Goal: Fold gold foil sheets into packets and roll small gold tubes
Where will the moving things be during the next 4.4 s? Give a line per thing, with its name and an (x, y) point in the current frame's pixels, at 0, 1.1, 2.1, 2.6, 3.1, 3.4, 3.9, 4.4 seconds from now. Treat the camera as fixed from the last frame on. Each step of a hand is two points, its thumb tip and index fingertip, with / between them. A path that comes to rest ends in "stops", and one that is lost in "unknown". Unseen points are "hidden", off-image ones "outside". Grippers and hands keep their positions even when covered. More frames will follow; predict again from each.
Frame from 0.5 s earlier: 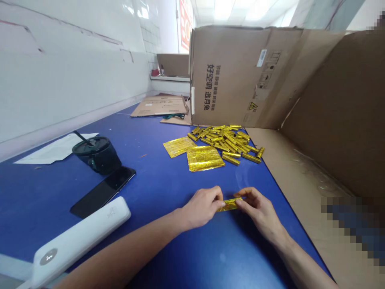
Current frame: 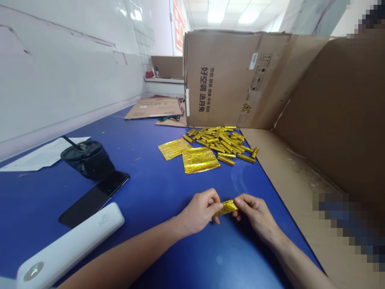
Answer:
folded gold foil packet: (227, 207) (230, 212) (227, 203) (224, 216) (226, 211) (227, 212) (224, 216) (220, 204)
left hand: (223, 203)/(220, 207) (218, 219)/(225, 221) (215, 194)/(217, 201) (222, 205)/(223, 213) (229, 209)/(224, 210) (223, 204)/(222, 207) (222, 202)/(220, 207) (212, 188)/(212, 195)
right hand: (235, 198)/(234, 209) (235, 196)/(236, 207) (239, 200)/(240, 216) (227, 213)/(228, 225) (231, 210)/(229, 221) stops

